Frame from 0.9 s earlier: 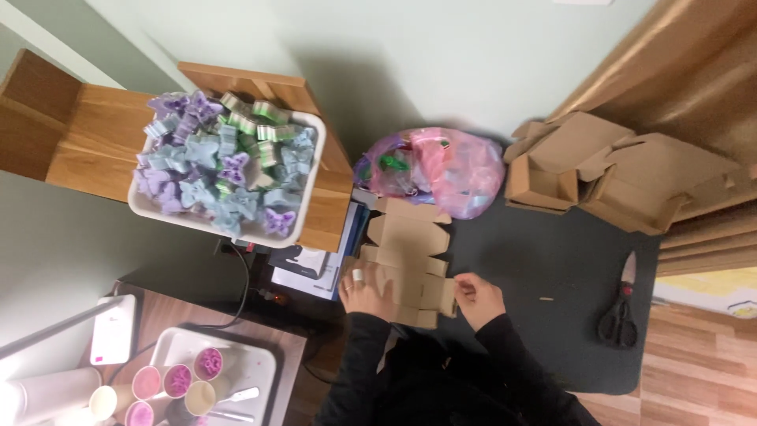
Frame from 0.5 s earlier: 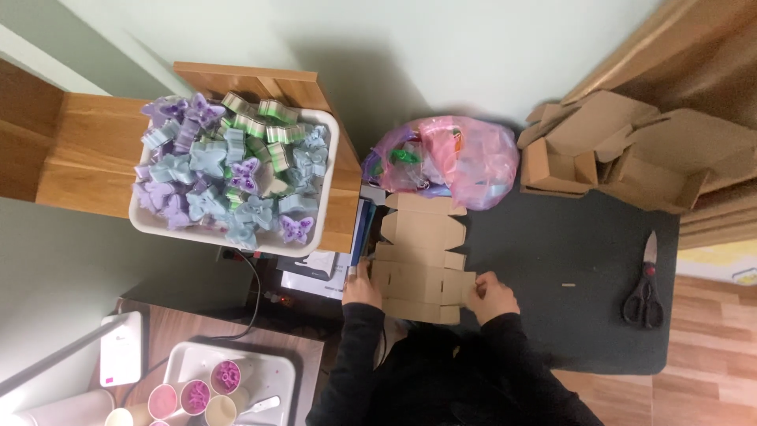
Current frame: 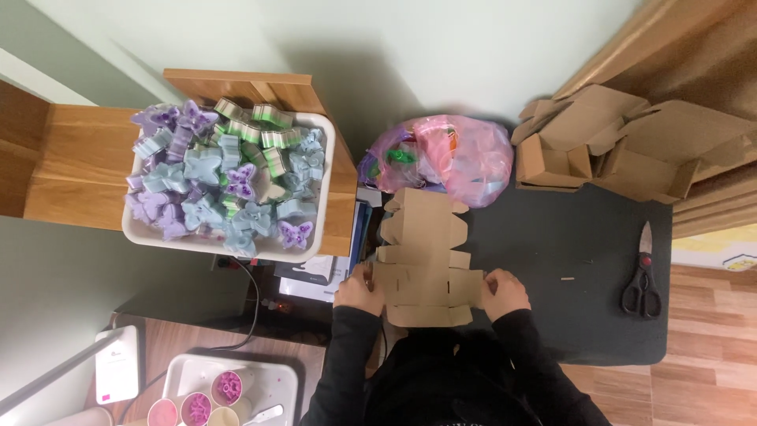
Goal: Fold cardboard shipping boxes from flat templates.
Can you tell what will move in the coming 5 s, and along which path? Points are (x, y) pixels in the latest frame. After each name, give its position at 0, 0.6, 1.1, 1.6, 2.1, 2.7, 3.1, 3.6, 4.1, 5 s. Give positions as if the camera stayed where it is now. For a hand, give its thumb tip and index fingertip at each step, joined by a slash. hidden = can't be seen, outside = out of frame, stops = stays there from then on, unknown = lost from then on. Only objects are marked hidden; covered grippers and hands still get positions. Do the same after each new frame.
flat brown cardboard box template: (425, 259) (427, 256) (422, 253) (425, 257) (424, 257) (422, 258) (421, 258) (416, 256) (417, 254) (451, 233)
left hand: (378, 278)/(369, 276) (383, 274)/(376, 268) (373, 270)/(366, 263) (390, 283)/(379, 268) (383, 280)/(376, 266) (373, 281)/(368, 266) (372, 278)/(369, 264) (365, 280)/(363, 263) (366, 280)/(363, 261) (392, 268)/(387, 253)
right hand: (484, 283)/(488, 284) (411, 313)/(405, 279) (459, 287)/(461, 261) (471, 285)/(467, 259) (463, 294)/(480, 257) (466, 303)/(475, 260) (465, 323)/(470, 259) (466, 315)/(474, 263) (468, 310)/(468, 274) (526, 261)/(527, 241)

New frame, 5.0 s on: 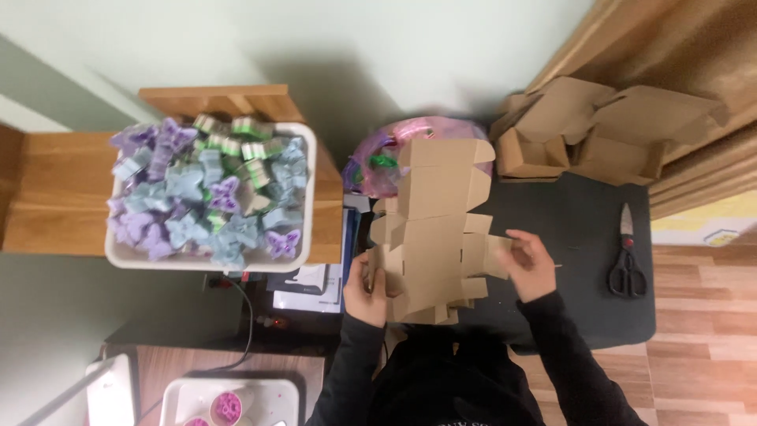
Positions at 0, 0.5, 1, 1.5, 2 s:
flat brown cardboard box template: (434, 232) (498, 236) (559, 254) (526, 226) (541, 235)
left hand: (379, 272)/(373, 257) (445, 264)/(450, 236) (465, 268)/(479, 241) (474, 257)/(466, 228) (505, 303)/(483, 237)
right hand: (510, 252)/(509, 233) (528, 238)/(539, 228) (582, 228)/(565, 216) (585, 246)/(576, 220) (601, 252)/(594, 218)

